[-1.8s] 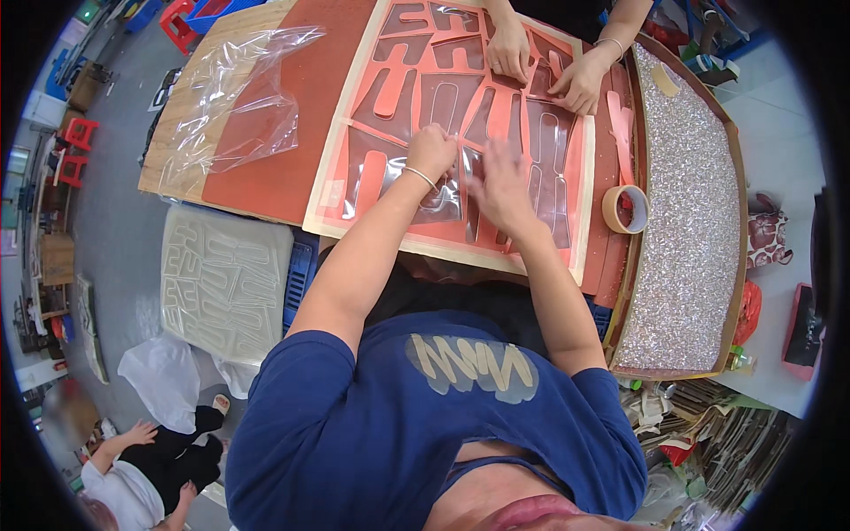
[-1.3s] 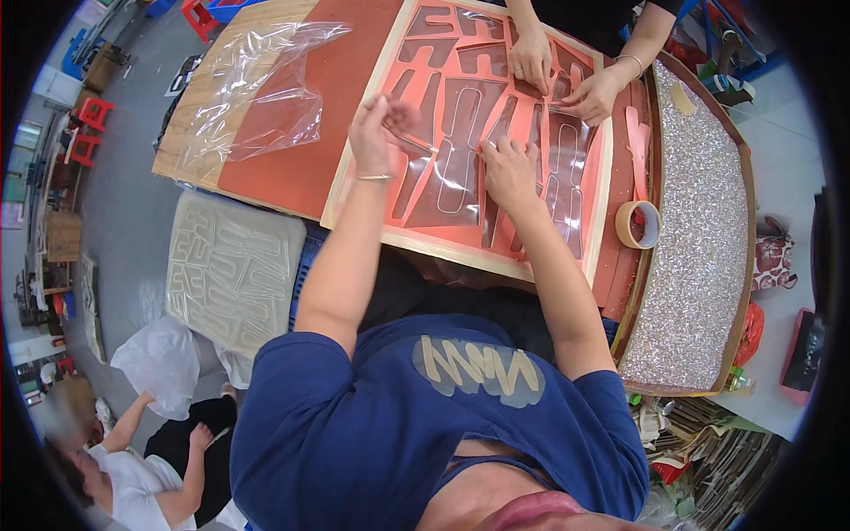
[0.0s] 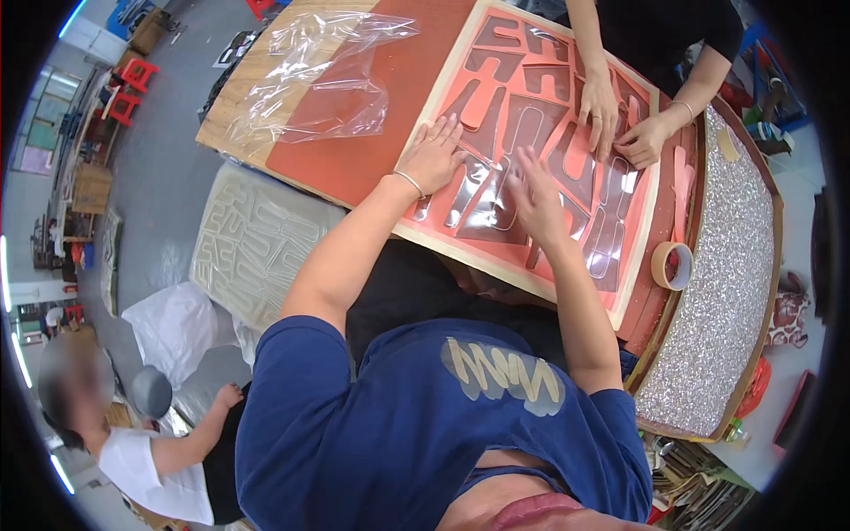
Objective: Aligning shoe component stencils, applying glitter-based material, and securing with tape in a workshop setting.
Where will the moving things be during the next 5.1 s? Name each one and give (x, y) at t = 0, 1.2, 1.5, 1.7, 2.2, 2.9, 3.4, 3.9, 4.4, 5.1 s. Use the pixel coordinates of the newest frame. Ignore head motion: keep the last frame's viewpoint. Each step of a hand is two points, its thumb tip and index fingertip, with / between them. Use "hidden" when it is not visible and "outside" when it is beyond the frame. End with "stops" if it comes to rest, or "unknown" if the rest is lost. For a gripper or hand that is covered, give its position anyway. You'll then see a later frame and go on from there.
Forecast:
pink stencil sheet with clear film and taped border: (542, 154) (542, 154) (542, 154) (542, 154) (551, 160) (559, 167) (579, 167) (590, 171) (580, 169) (575, 169)
right hand: (510, 182)/(519, 150) (621, 163)/(651, 153) (614, 176)/(643, 164) (598, 223)/(625, 197) (592, 313)/(629, 296) (616, 304)/(614, 300) (595, 300)/(600, 286) (586, 295)/(600, 292) (595, 301)/(593, 302) (602, 307)/(609, 304)

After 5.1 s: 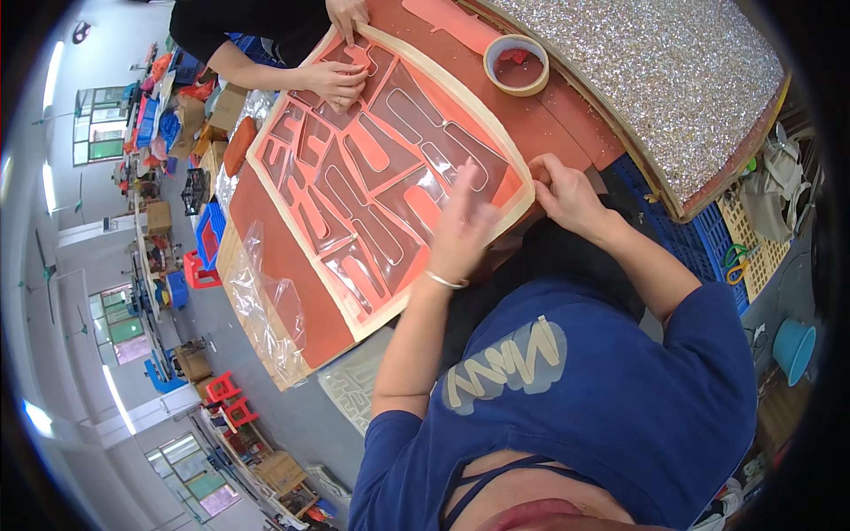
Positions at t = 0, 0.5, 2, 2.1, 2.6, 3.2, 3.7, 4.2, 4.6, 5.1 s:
pink stencil sheet with clear film and taped border: (375, 167) (383, 169) (370, 184) (370, 191) (390, 175) (390, 175) (390, 174) (380, 179) (380, 175) (369, 183)
left hand: (499, 212)/(471, 169) (550, 233)/(503, 180) (447, 204)/(447, 195) (472, 209)/(460, 190) (471, 138)/(459, 111) (494, 132)/(465, 116) (522, 167)/(475, 134) (526, 180)/(503, 156) (524, 181)/(520, 185) (454, 177)/(462, 183)
right hand: (535, 180)/(537, 168) (549, 175)/(552, 180) (518, 162)/(508, 154) (517, 162)/(510, 151) (531, 168)/(525, 151) (545, 160)/(551, 157) (554, 169)/(571, 159) (526, 155)/(521, 151) (523, 158)/(525, 143) (540, 162)/(537, 155)

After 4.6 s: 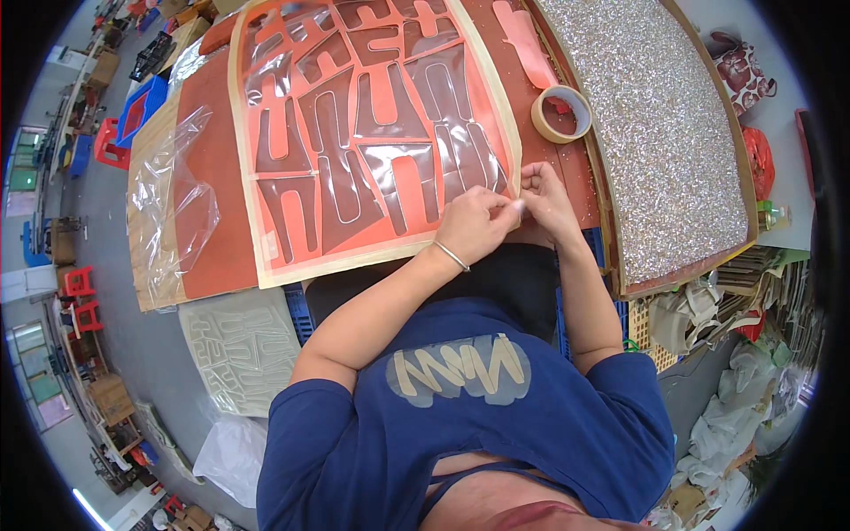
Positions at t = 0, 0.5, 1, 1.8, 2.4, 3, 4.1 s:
left hand: (519, 205)/(505, 206) (455, 167)/(453, 177) (468, 176)/(451, 196) (447, 116)/(461, 103) (459, 136)/(468, 119) (468, 131)/(470, 102) (474, 131)/(466, 95)
right hand: (514, 186)/(520, 175) (523, 197)/(524, 190) (516, 186)/(493, 160) (481, 166)/(481, 151) (485, 173)/(483, 155) (503, 146)/(499, 145) (500, 121)/(512, 117)

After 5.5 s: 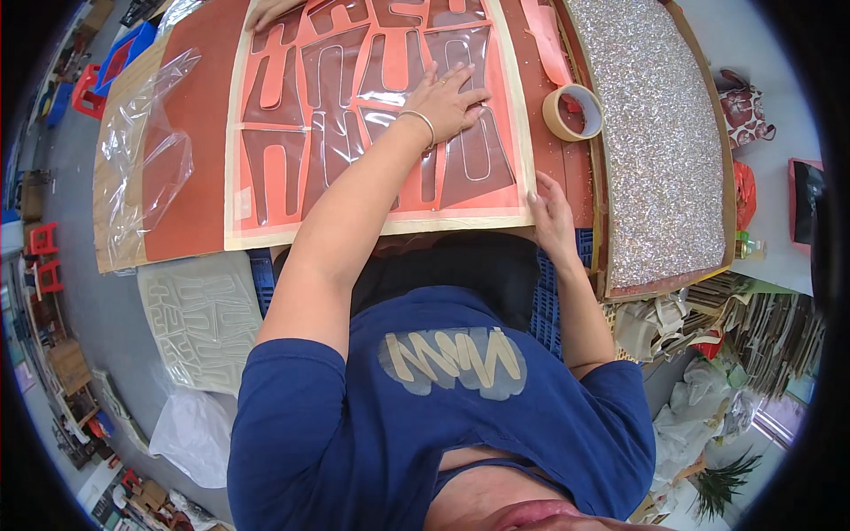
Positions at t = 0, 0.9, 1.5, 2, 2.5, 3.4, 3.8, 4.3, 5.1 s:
pink stencil sheet with clear film and taped border: (377, 100) (374, 80) stops
left hand: (476, 109)/(486, 93) (479, 110)/(484, 92) (394, 12)/(395, 8) (448, 216)/(431, 168) (450, 215)/(433, 170) (384, 124)/(366, 105) (311, 105)/(285, 95) (205, 200)/(202, 192) (178, 197)/(189, 198)
right hand: (525, 195)/(533, 176) (422, 230)/(432, 180) (437, 192)/(437, 186) (473, 116)/(477, 108) (459, 126)/(452, 102) (472, 149)/(466, 121) (637, 190)/(650, 176) (615, 148)/(623, 131) (638, 145)/(642, 133)

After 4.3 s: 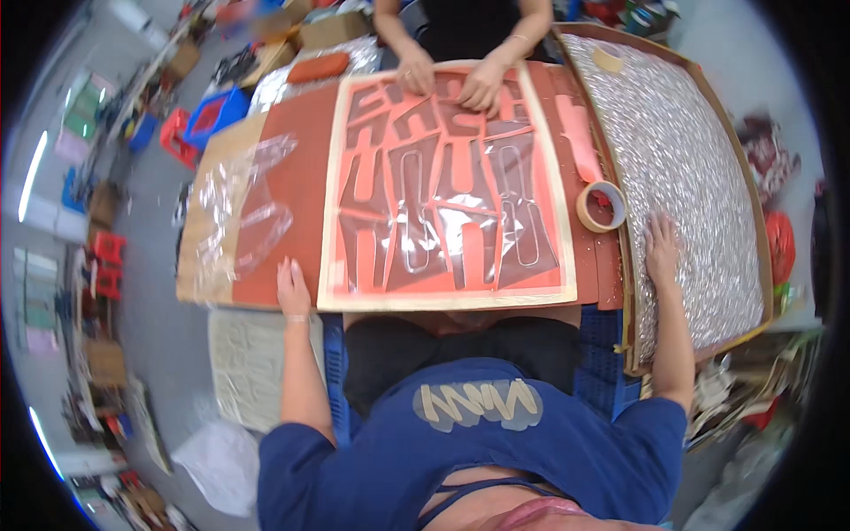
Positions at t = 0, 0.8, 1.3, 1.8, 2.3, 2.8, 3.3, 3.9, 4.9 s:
left hand: (294, 265)/(291, 258) (270, 257)/(278, 260) (268, 259)/(277, 265) (268, 261)/(276, 262) (266, 263)/(276, 266) (265, 263)/(274, 267) (261, 265)/(271, 270) (254, 276)/(261, 283) (285, 263)/(284, 260)
right hand: (649, 232)/(655, 214) (671, 224)/(674, 212) (714, 243)/(726, 242) (626, 198)/(626, 177) (724, 253)/(733, 249) (633, 282)/(638, 256) (748, 286)/(755, 297) (669, 157)/(670, 152) (692, 256)/(699, 243)

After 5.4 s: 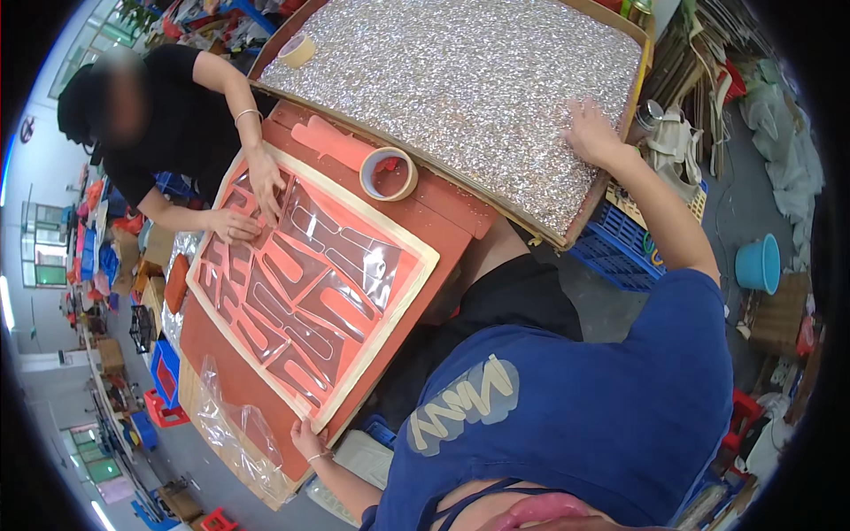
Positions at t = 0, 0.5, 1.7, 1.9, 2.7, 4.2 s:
pink stencil sheet with clear film and taped border: (299, 281) (301, 283) (253, 251) (232, 247) (311, 96) (441, 70)
roll of tan tape: (388, 174) (388, 174) (388, 174) (388, 174) hidden (488, 32)
left hand: (302, 418)/(300, 416) (285, 401)/(289, 398) (284, 408)/(287, 404) (276, 413)/(272, 403) (355, 7)/(384, 30) (501, 155)/(486, 134)
right hand: (567, 130)/(574, 105) (543, 204)/(513, 187) (604, 66)/(627, 62) (560, 42)/(577, 36) (406, 193)/(403, 162) (504, 64)/(496, 57)

